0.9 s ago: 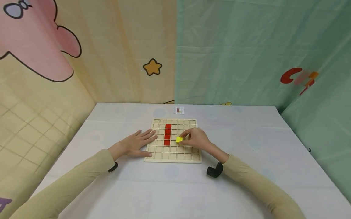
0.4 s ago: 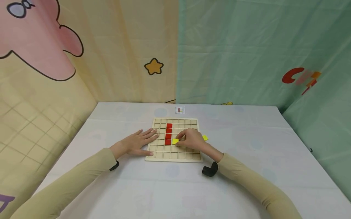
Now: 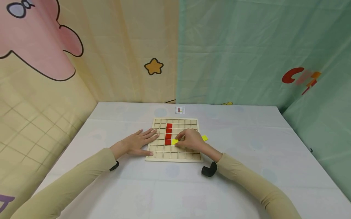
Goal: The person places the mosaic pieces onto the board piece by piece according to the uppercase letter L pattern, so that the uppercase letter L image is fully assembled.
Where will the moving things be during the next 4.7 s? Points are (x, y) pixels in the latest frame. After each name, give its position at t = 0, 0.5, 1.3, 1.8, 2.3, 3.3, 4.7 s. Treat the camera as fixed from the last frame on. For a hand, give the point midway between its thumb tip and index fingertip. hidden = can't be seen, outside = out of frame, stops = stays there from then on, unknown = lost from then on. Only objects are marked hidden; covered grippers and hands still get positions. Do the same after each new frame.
yellow square mosaic tile: (205, 138) (205, 138) (205, 138) (204, 138) (204, 138) (205, 139) (193, 136)
right hand: (174, 143) (174, 143) (175, 142) (189, 136) (203, 137) (206, 140) (194, 138)

